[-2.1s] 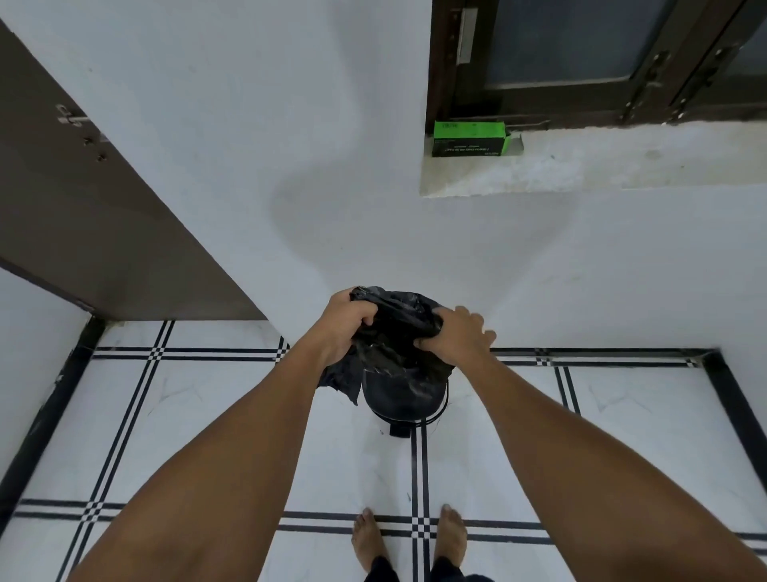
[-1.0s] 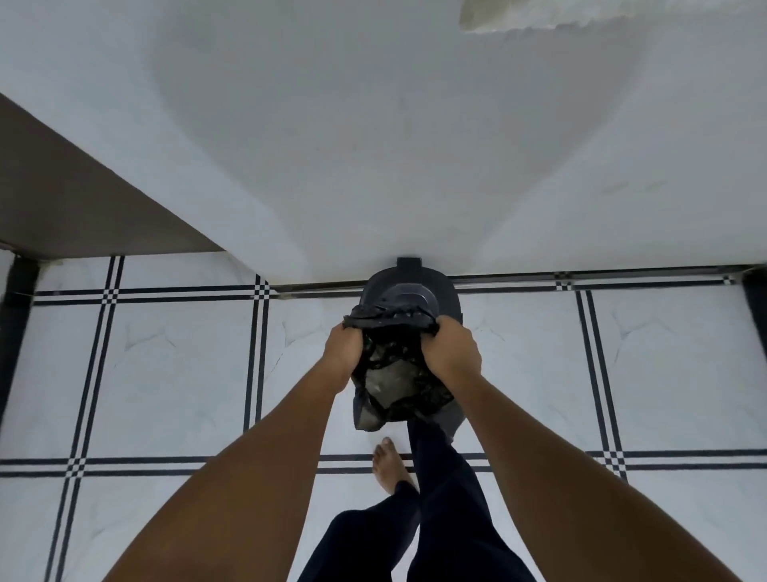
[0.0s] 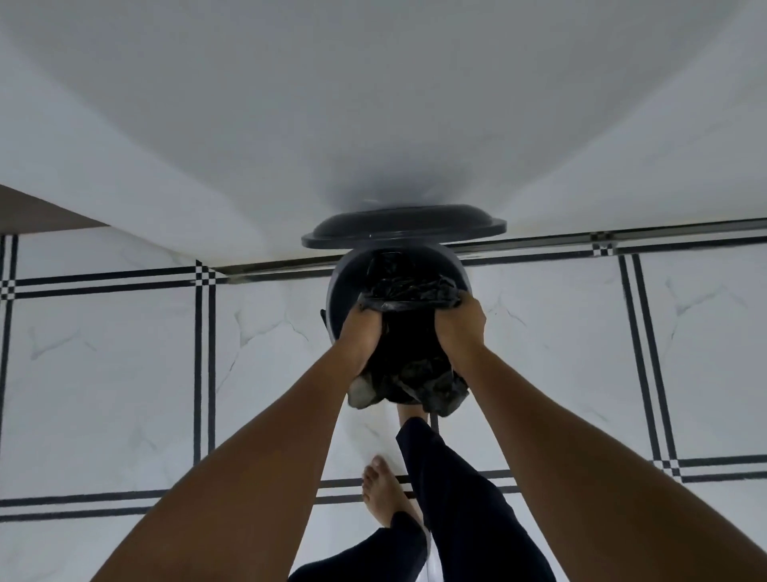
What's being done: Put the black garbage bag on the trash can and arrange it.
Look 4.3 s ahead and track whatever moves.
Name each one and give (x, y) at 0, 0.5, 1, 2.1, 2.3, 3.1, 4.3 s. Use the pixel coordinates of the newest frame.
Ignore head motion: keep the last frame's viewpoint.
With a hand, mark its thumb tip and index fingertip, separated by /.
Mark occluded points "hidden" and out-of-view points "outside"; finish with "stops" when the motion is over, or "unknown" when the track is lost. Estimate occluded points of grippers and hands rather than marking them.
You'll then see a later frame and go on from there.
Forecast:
black garbage bag: (409, 336) (401, 330) (395, 338) (408, 332) (407, 334) (397, 320) (401, 311)
left hand: (379, 298)/(389, 295) (354, 308)/(349, 297) (335, 335)/(328, 327) (328, 355)/(324, 347) (323, 355)/(320, 351) (313, 294)/(321, 297) (384, 307)/(385, 303)
right hand: (444, 299)/(438, 301) (438, 303)/(453, 292) (450, 319)/(460, 318) (490, 333)/(495, 306) (488, 337)/(492, 317) (473, 272)/(469, 276) (405, 308)/(401, 300)

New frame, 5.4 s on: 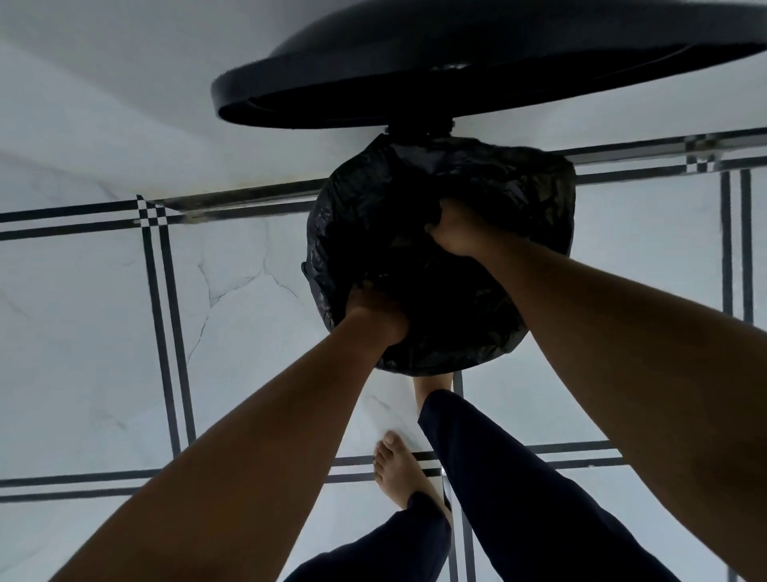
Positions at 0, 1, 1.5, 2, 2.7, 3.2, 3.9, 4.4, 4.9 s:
black garbage bag: (431, 258) (440, 254) (431, 262) (428, 272) (432, 265) (432, 263) (438, 261) (470, 309) hidden
left hand: (401, 317)/(395, 285) (327, 171)/(341, 186) (318, 170)/(330, 199) (328, 156)/(333, 176) (300, 275)/(307, 283) (318, 320)/(353, 321) (324, 354)/(356, 346) unknown
right hand: (426, 225)/(429, 205) (494, 156)/(502, 171) (511, 145)/(500, 163) (517, 145)/(514, 153) (562, 248)/(550, 261) (551, 287)/(533, 288) (559, 320)/(533, 342) unknown

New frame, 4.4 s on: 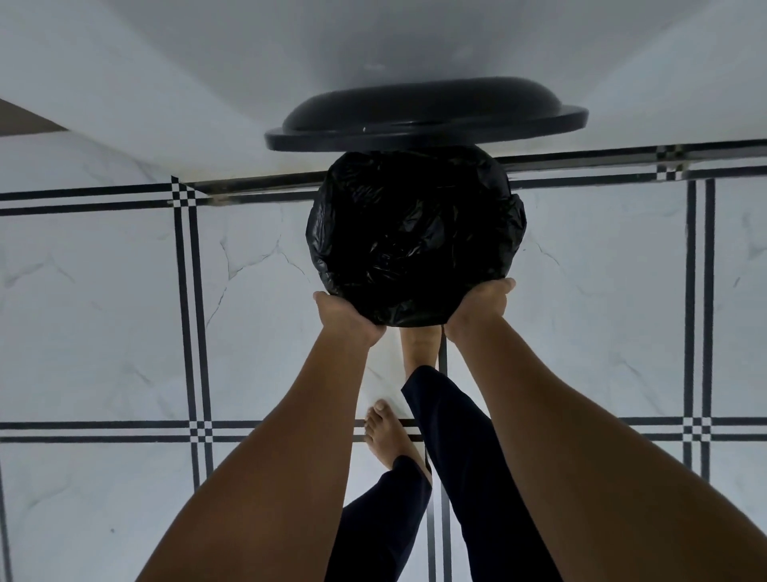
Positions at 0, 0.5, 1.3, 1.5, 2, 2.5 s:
black garbage bag: (416, 244) (423, 284) (423, 284) (423, 284) hidden hidden
dark gray trash can lid: (425, 115) (425, 115) (421, 147) (418, 177) (409, 222) (408, 221)

